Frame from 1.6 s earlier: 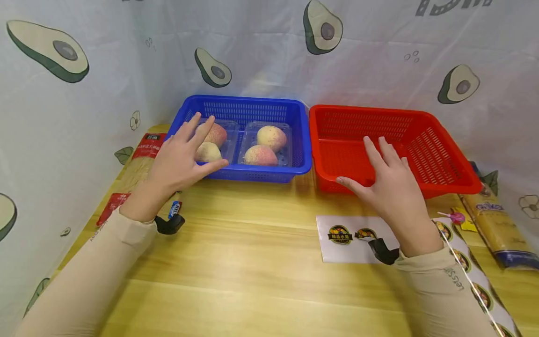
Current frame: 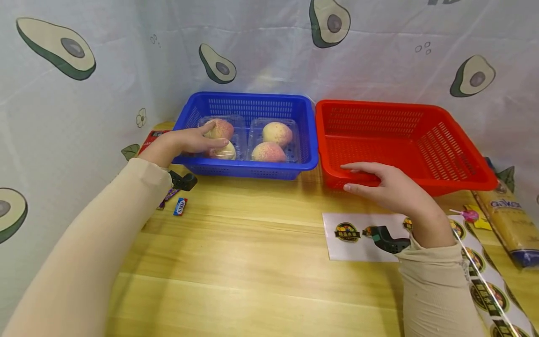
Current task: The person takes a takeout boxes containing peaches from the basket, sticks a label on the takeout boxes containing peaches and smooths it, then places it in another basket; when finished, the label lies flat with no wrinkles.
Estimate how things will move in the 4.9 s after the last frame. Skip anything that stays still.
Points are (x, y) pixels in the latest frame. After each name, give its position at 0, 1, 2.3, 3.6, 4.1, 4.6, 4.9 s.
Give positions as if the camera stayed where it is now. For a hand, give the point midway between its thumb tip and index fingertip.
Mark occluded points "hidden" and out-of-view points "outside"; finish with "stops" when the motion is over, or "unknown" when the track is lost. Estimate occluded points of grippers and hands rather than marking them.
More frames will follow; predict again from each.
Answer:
clear plastic box of two peaches: (220, 138) (226, 137) (276, 179) (282, 229) stops
left hand: (230, 129) (236, 128) (263, 164) (279, 201) (274, 225) stops
right hand: (354, 180) (352, 180) (357, 178) (356, 178) (353, 197) (355, 223) (354, 227)

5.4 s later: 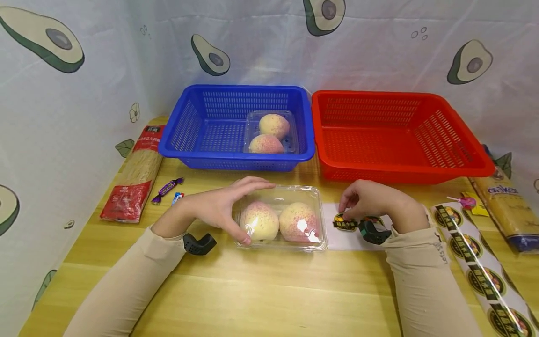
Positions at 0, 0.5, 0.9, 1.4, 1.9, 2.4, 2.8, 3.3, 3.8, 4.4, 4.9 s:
black and gold fruit label: (345, 222) (344, 213) (337, 206) (287, 208) stops
right hand: (354, 219) (356, 208) (350, 202) (299, 205) (294, 204) (293, 206) (290, 211) (293, 213) (299, 209) (291, 214) (295, 212)

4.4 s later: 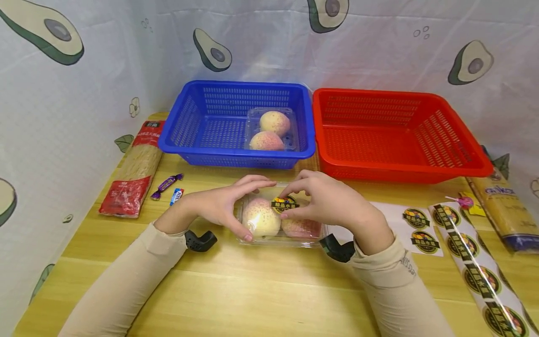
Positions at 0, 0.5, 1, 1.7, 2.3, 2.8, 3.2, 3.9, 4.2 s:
clear plastic box of two peaches: (281, 214) (282, 215) (279, 220) (282, 225) (283, 224) (283, 225) (280, 224) (264, 221) (261, 220)
black and gold fruit label: (285, 204) (285, 205) (283, 209) (282, 217) (284, 217) (284, 217) (281, 217) (259, 214) (255, 213)
left hand: (273, 211) (273, 212) (265, 203) (264, 189) (258, 173) (191, 121) (179, 122) (184, 125) (184, 126)
right hand: (291, 212) (296, 209) (301, 202) (299, 201) (301, 203) (300, 204) (297, 203) (277, 200) (273, 198)

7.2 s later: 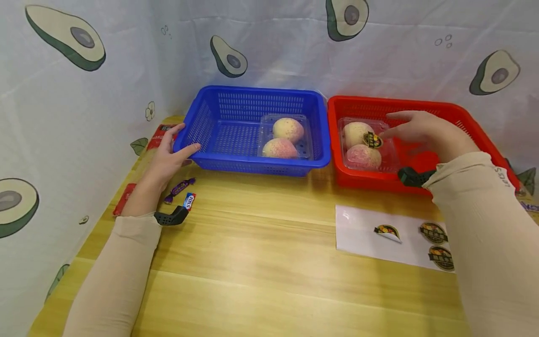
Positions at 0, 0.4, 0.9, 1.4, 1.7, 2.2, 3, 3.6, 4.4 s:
left hand: (198, 132) (198, 132) (198, 132) (198, 131) (198, 131) (225, 114) (275, 112) (286, 125) (299, 116)
right hand: (396, 127) (387, 164) (379, 180) (377, 176) stops

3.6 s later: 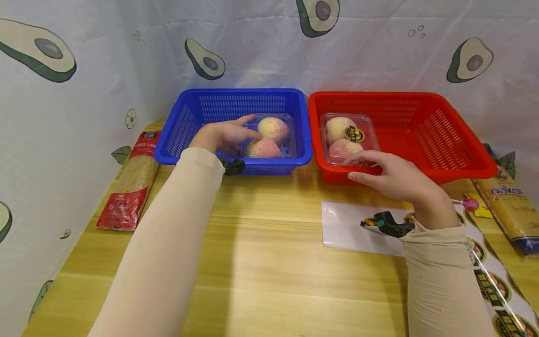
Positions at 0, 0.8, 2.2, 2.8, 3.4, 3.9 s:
clear plastic box of two peaches: (269, 137) (268, 130) (285, 222) (282, 232) (282, 219) (282, 220)
left hand: (267, 124) (279, 114) (281, 199) (281, 207) (278, 189) (275, 196)
right hand: (357, 172) (356, 170) (358, 171) (358, 171) (357, 171) (371, 181)

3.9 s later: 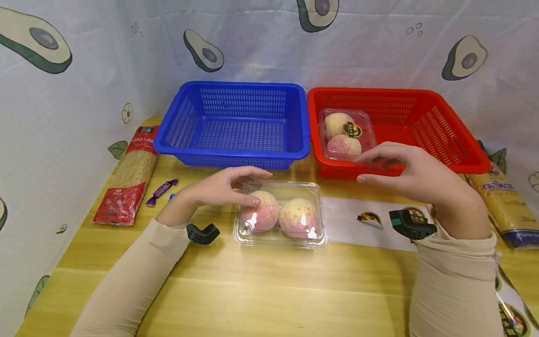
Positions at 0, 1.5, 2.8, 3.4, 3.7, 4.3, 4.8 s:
black and gold fruit label: (369, 218) (370, 216) (301, 201) (281, 212) stops
right hand: (369, 176) (383, 218) (312, 203) (294, 213) (292, 215) (293, 213) (299, 223)

